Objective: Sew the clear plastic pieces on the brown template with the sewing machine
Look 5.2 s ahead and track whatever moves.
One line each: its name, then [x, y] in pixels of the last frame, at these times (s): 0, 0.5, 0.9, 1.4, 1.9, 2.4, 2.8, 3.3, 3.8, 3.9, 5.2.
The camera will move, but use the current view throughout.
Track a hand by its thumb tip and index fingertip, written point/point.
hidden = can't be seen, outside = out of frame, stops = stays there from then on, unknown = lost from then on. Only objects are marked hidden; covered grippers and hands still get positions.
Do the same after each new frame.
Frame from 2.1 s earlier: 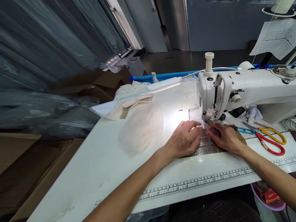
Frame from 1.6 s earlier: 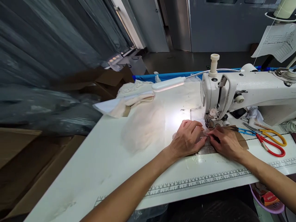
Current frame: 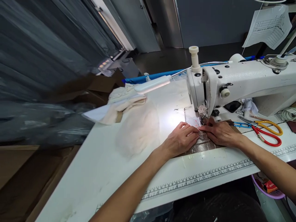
left hand: [198, 135]/[198, 137] [198, 135]/[199, 137] [198, 135]/[199, 137] [196, 132]/[197, 133] [197, 132]/[200, 127] [199, 133]/[199, 126] [199, 130]/[200, 122] [198, 131]/[201, 123] [198, 131]/[201, 123] [198, 131]/[201, 123] [199, 140]/[201, 139]
right hand: [207, 131]/[198, 129] [207, 132]/[198, 127] [210, 136]/[201, 136] [209, 138]/[200, 137] [209, 138]/[201, 137] [209, 138]/[202, 137] [208, 136]/[202, 134] stops

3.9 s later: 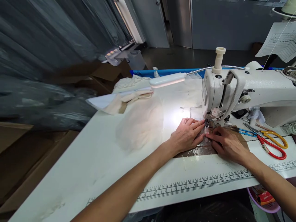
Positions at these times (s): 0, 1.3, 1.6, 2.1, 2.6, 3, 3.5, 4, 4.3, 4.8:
translucent plastic piece: [203, 134] [203, 132] [202, 130] [202, 130] [201, 130] [200, 129] [198, 129] [197, 128] [197, 128] [197, 126]
left hand: [204, 133]/[206, 126] [205, 143]/[206, 142] [205, 143]/[206, 142] [202, 144]/[204, 140] [203, 142]/[206, 133] [204, 139]/[205, 130] [205, 138]/[203, 128] [205, 136]/[204, 123] stops
right hand: [213, 139]/[204, 136] [213, 139]/[205, 135] [213, 139]/[205, 135] [213, 138]/[205, 131] [212, 137]/[206, 132] [212, 135]/[207, 130] [218, 123]/[218, 131] [219, 127]/[217, 130] stops

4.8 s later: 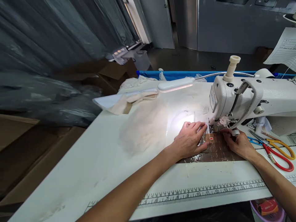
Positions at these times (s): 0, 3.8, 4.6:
translucent plastic piece: [202, 131] [207, 145] [199, 145]
left hand: [209, 141]/[208, 128] [200, 146]/[201, 148] [181, 132]/[182, 126]

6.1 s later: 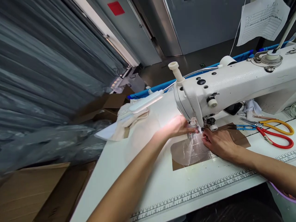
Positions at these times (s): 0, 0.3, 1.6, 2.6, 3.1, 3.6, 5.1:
translucent plastic piece: [191, 147] [190, 144] [197, 145] [197, 144] [198, 144] [196, 143] [197, 140]
left hand: [199, 130]/[193, 127] [195, 124]/[191, 124] [198, 146]/[199, 148] [201, 147]/[202, 148] [202, 147]/[203, 147] [200, 162]/[198, 140] [201, 140]/[200, 131]
right hand: [205, 138]/[203, 135] [203, 136]/[201, 136] [213, 151]/[203, 150] [209, 140]/[202, 136] [212, 140]/[201, 138] [214, 145]/[203, 145] [209, 143]/[202, 140]

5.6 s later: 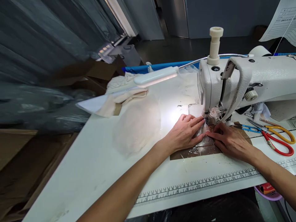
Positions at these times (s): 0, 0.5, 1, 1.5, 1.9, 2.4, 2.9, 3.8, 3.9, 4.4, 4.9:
translucent plastic piece: [201, 133] [201, 132] [201, 131] [202, 130] [202, 131] [202, 129] [202, 128] [198, 126] [198, 126] [198, 124] [198, 124]
left hand: [205, 133]/[204, 124] [206, 134]/[205, 123] [206, 135]/[205, 121] [205, 142]/[203, 141] [205, 143]/[205, 142] [204, 145]/[205, 142] [203, 142]/[207, 134] [205, 139]/[204, 126] [205, 139]/[203, 126] [204, 132]/[203, 119] [205, 131]/[203, 119]
right hand: [214, 138]/[205, 133] [214, 138]/[206, 134] [214, 137]/[205, 133] [215, 136]/[206, 133] [215, 137]/[206, 133] [215, 136]/[206, 132] [213, 135]/[206, 129] [219, 121]/[217, 128] [219, 117]/[218, 125] [221, 126]/[218, 128] [223, 126]/[220, 129]

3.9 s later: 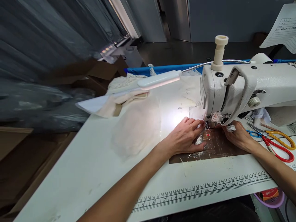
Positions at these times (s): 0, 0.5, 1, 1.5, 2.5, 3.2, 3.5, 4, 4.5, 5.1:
translucent plastic piece: [198, 129] [198, 127] [199, 127] [197, 127] [188, 139] [189, 139] [188, 141] [193, 143] [199, 140] [195, 140]
blue thread snips: [253, 133] [253, 133] [253, 133] [253, 133] [253, 133] [253, 133] [253, 133] [242, 139] [214, 130] [206, 127]
left hand: [205, 143]/[204, 130] [204, 136]/[204, 122] [205, 135]/[203, 123] [204, 135]/[200, 121] [195, 125]/[196, 122] [202, 129]/[201, 127] [203, 129]/[198, 124] [209, 135]/[204, 125] [208, 133]/[202, 123] [205, 131]/[201, 119]
right hand: [220, 121]/[219, 129] [221, 130]/[219, 132] [223, 130]/[220, 133] [221, 132]/[215, 130] [219, 135]/[212, 132] [222, 134]/[214, 132] [239, 129]/[231, 123] [240, 140]/[238, 141] [213, 127]/[214, 143] [206, 125]/[207, 132]

